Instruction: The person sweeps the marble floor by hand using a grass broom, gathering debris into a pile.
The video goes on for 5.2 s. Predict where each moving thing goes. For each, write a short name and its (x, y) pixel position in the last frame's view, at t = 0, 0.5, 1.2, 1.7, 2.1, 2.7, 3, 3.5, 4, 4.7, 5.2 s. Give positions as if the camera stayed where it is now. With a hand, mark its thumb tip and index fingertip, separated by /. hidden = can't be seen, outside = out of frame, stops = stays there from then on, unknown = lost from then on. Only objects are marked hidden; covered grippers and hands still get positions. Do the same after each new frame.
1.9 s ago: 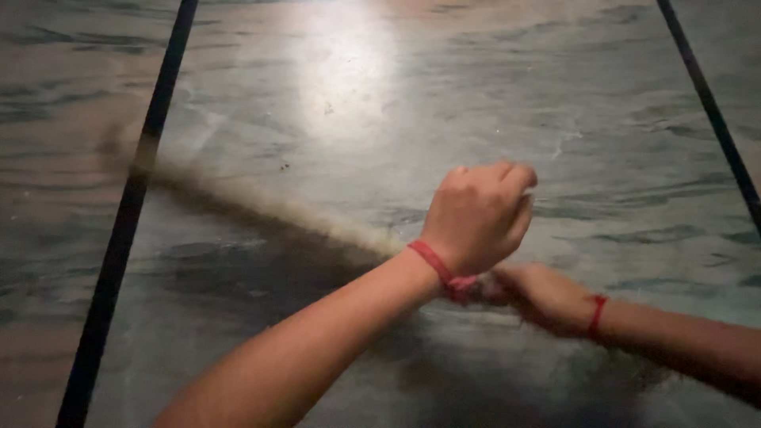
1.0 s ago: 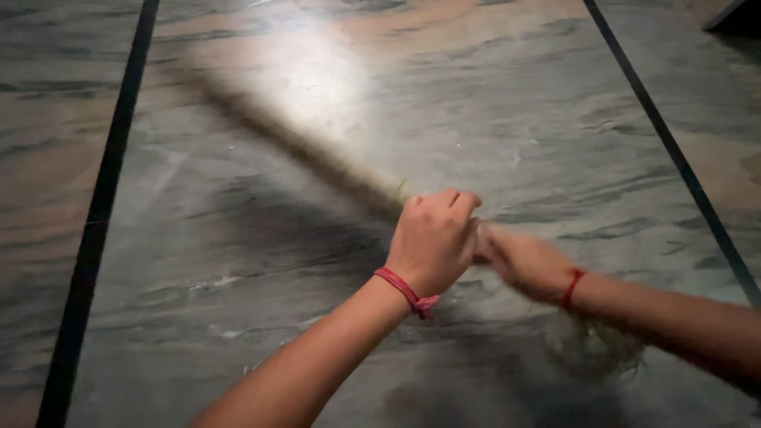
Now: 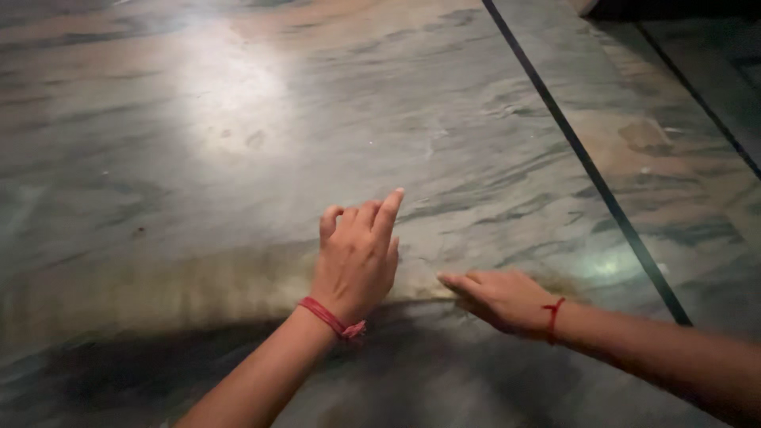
dried grass broom: (268, 291) (504, 175) (606, 225) (414, 144) (623, 150) (552, 131) (399, 139) (523, 166) (426, 195) (351, 269) (402, 151)
left hand: (394, 241)/(398, 191) (398, 246)/(405, 210) (393, 258)/(380, 207) (395, 259)/(380, 211) (395, 259)/(381, 208) (401, 259)/(386, 211) (400, 259)/(384, 212) (395, 265)/(385, 218) (399, 238)/(386, 204) (453, 239)/(447, 209) (442, 250)/(434, 225)
right hand: (466, 306)/(448, 276) (568, 227)/(578, 230) (563, 269)/(560, 278) (451, 198)/(449, 203) (612, 197)/(605, 211) (531, 189)/(540, 191) (426, 214)/(433, 197) (523, 221)/(539, 218) (481, 260)/(484, 249) (525, 274)/(505, 260) (468, 216)/(474, 213)

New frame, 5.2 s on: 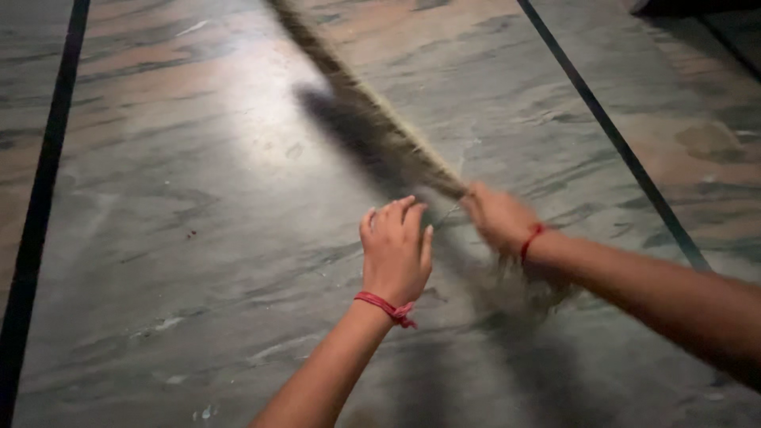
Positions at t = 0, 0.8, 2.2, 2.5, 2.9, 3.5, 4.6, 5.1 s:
dried grass broom: (398, 137) (474, 152) (424, 148) (426, 149) (422, 153) (511, 152) (556, 149) (545, 133)
left hand: (430, 231)/(422, 207) (400, 256)/(385, 232) (389, 260)/(360, 200) (398, 258)/(372, 199) (414, 268)/(380, 211) (439, 246)/(419, 189) (424, 169)/(403, 139) (436, 141)/(422, 113)
right hand: (463, 200)/(470, 198) (554, 207)/(565, 206) (509, 214)/(515, 196) (516, 215)/(524, 199) (522, 216)/(527, 198) (576, 236)/(587, 239) (548, 218)/(559, 219) (538, 170)/(541, 160)

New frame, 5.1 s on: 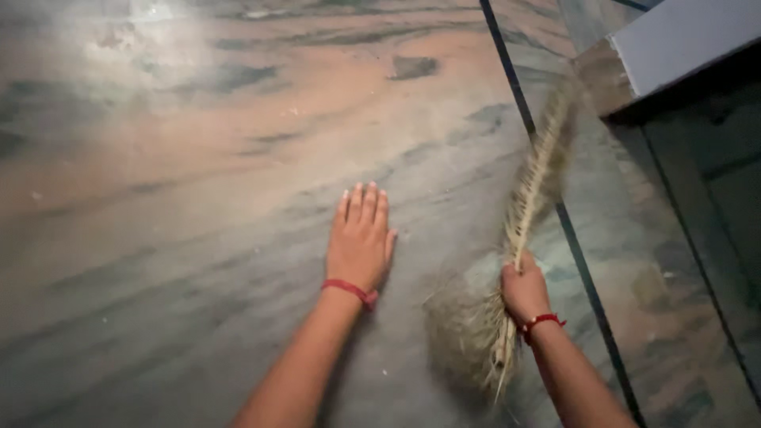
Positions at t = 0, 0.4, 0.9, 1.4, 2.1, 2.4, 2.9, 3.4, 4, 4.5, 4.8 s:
dried grass broom: (523, 220) (580, 168) (456, 143) (480, 152) (257, 319) (394, 391) outside hidden outside outside outside
left hand: (395, 232)/(381, 192) (400, 221)/(386, 182) (404, 221)/(393, 184) (397, 224)/(384, 188) outside outside outside unknown
right hand: (510, 266)/(514, 249) (585, 236)/(591, 225) (455, 204)/(458, 193) (493, 225)/(502, 207) (292, 404)/(296, 365) outside outside outside outside outside outside

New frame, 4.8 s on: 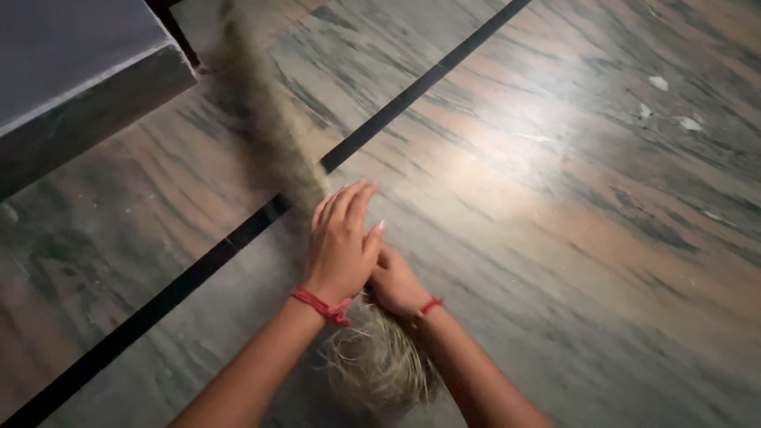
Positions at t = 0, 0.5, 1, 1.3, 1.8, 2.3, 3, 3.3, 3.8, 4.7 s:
dried grass broom: (303, 178) (547, 173) (448, 280) (466, 421) (625, 236) (419, 238) (732, 279) (615, 258) (542, 324) (582, 294)
left hand: (380, 223)/(372, 183) (380, 231)/(376, 196) (450, 253)/(476, 213) (456, 301)/(475, 293) (490, 257)/(507, 249) (554, 266)/(581, 256) (535, 279)/(544, 271) (573, 274)/(595, 265) (581, 301)/(597, 296) (611, 320)/(650, 316)
right hand: (362, 255)/(355, 237) (568, 226)/(569, 223) (597, 392)/(575, 361) (529, 423)/(469, 413) (664, 312)/(666, 298) (576, 389)/(558, 341) outside (677, 367)/(676, 374) outside outside

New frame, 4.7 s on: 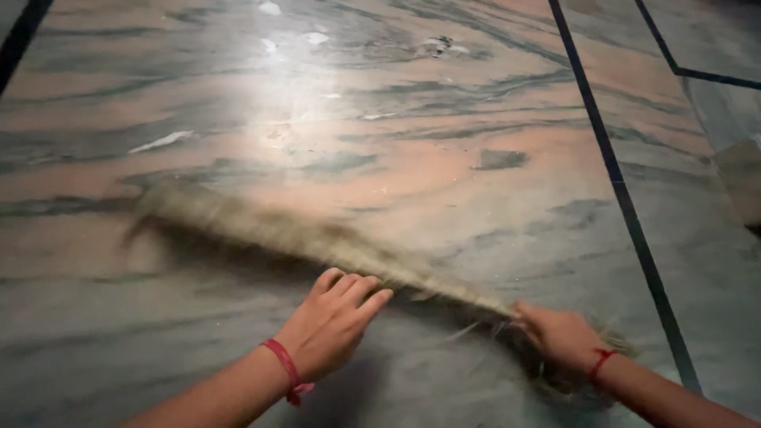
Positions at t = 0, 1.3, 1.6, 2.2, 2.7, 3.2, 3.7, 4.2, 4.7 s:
dried grass broom: (375, 264) (557, 157) (505, 136) (529, 181) (521, 123) (481, 173) (523, 227) (376, 147) (165, 238)
left hand: (359, 320)/(386, 292) (430, 219)/(443, 177) (427, 254)/(434, 189) (426, 242)/(434, 202) (430, 245)/(440, 207) (434, 264)/(442, 209) (394, 210)/(400, 171) (363, 170)/(346, 134) (324, 148)/(308, 112)
right hand: (520, 325)/(520, 314) (548, 220)/(544, 234) (531, 200)/(533, 212) (510, 219)/(512, 230) (522, 190)/(525, 203) (462, 233)/(465, 240) (458, 266)/(456, 276) (367, 190)/(360, 208) (317, 295)/(310, 277)

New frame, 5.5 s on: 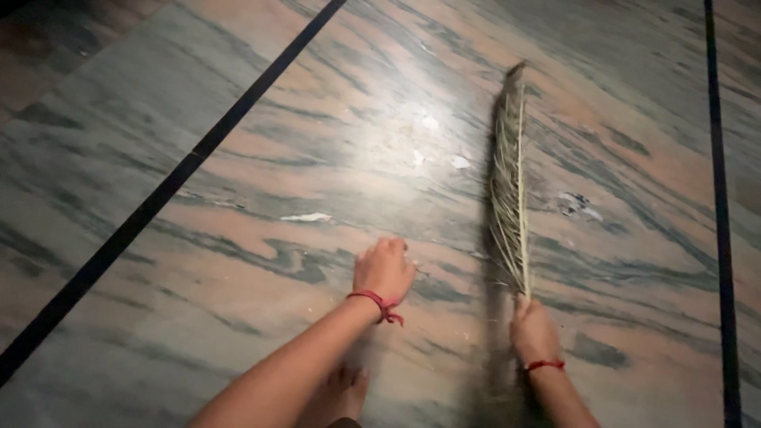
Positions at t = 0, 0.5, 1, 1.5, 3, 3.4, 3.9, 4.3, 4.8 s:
dried grass broom: (511, 232) (177, 186) (128, 239) (314, 188) (190, 70) (339, 62) (379, 73) (329, 99) (348, 123)
left hand: (414, 265)/(402, 250) (259, 232)/(244, 244) (193, 258)/(197, 264) (308, 227)/(296, 225) (193, 111)/(183, 109) (333, 86)/(327, 75) (352, 102)/(357, 82) (324, 131)/(318, 128) (331, 172)/(318, 154)
right hand: (520, 298)/(521, 310) (336, 298)/(348, 252) (373, 276)/(375, 256) (392, 237)/(393, 220) (436, 174)/(447, 117) (439, 174)/(448, 119) (431, 169)/(444, 115) (433, 169)/(445, 116) (406, 168)/(413, 148)

